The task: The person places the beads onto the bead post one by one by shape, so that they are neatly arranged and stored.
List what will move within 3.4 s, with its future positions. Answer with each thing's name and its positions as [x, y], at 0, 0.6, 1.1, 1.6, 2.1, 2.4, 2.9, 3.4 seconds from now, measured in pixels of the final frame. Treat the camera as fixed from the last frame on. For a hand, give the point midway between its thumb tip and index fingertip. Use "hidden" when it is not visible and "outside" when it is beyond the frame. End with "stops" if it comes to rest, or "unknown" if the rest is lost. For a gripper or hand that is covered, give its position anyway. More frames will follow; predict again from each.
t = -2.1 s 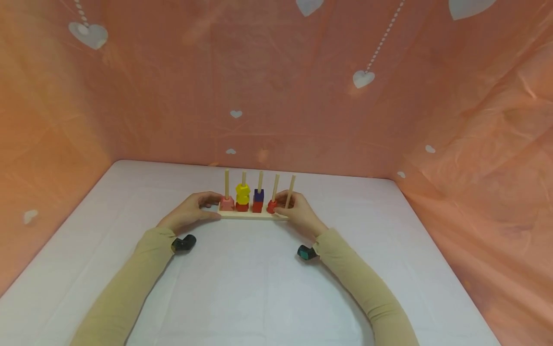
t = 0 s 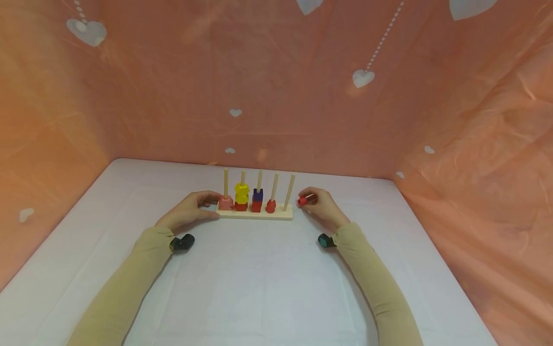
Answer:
red wooden bead: [302, 202] [310, 179] [297, 165] [280, 167] [277, 171] [277, 173] [274, 185] [272, 198]
right hand: [297, 202] [305, 180] [293, 165] [276, 169] [273, 172] [272, 174] [271, 185] [268, 199]

